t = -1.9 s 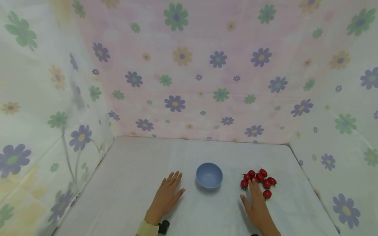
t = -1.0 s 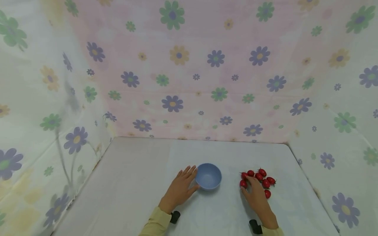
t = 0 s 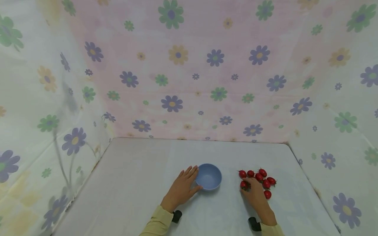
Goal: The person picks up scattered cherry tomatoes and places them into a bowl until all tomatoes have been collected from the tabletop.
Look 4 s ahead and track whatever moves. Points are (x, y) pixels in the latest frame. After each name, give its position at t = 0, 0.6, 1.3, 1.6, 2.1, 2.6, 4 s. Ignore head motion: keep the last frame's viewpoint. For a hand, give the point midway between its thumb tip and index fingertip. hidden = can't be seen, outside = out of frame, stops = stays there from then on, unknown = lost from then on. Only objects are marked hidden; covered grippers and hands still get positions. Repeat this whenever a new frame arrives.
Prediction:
red cherry tomato: (243, 185) (243, 184) (240, 185) (238, 183) (235, 180) (229, 177) (215, 174)
right hand: (238, 185) (237, 184) (234, 184) (232, 182) (228, 180) (222, 178) (208, 174)

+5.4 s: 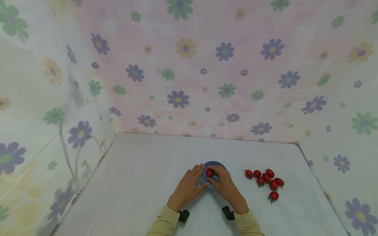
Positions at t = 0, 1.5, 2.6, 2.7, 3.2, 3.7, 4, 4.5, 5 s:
right hand: (203, 174) (207, 175) (225, 181) (226, 182) (234, 182) (240, 175) (242, 173) (240, 172) (239, 174)

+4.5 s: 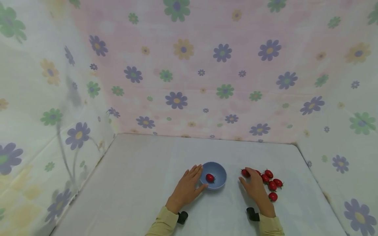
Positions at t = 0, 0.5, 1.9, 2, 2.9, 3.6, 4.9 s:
red cherry tomato: (245, 173) (242, 174) (241, 174) (241, 173) (239, 171) (235, 169) (224, 173)
right hand: (238, 173) (237, 174) (236, 174) (236, 173) (233, 171) (230, 169) (219, 174)

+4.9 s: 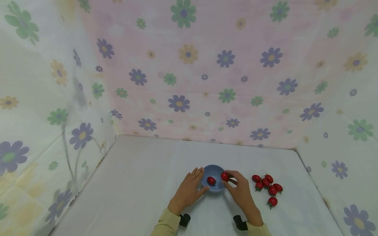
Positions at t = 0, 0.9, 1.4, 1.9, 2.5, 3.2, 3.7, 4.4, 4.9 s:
red cherry tomato: (225, 176) (221, 177) (220, 177) (217, 180) stops
right hand: (220, 177) (216, 178) (215, 178) (215, 178) (217, 180) (226, 184) (240, 182) (250, 174) (250, 178)

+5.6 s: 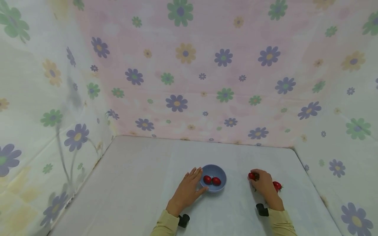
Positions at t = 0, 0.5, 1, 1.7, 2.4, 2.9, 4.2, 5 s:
red cherry tomato: (252, 176) (251, 176) (249, 178) (245, 178) (235, 179) (229, 180) (218, 183) (216, 183)
right hand: (247, 176) (246, 176) (242, 178) (239, 178) (228, 179) (223, 180) (211, 183) (211, 183)

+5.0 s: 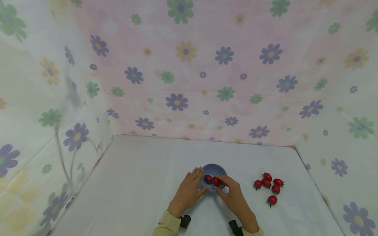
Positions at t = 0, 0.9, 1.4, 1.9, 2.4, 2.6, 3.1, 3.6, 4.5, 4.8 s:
right hand: (211, 183) (211, 182) (216, 187) (226, 195) (249, 197) (257, 198) (271, 199) (267, 196) (262, 199) (262, 200)

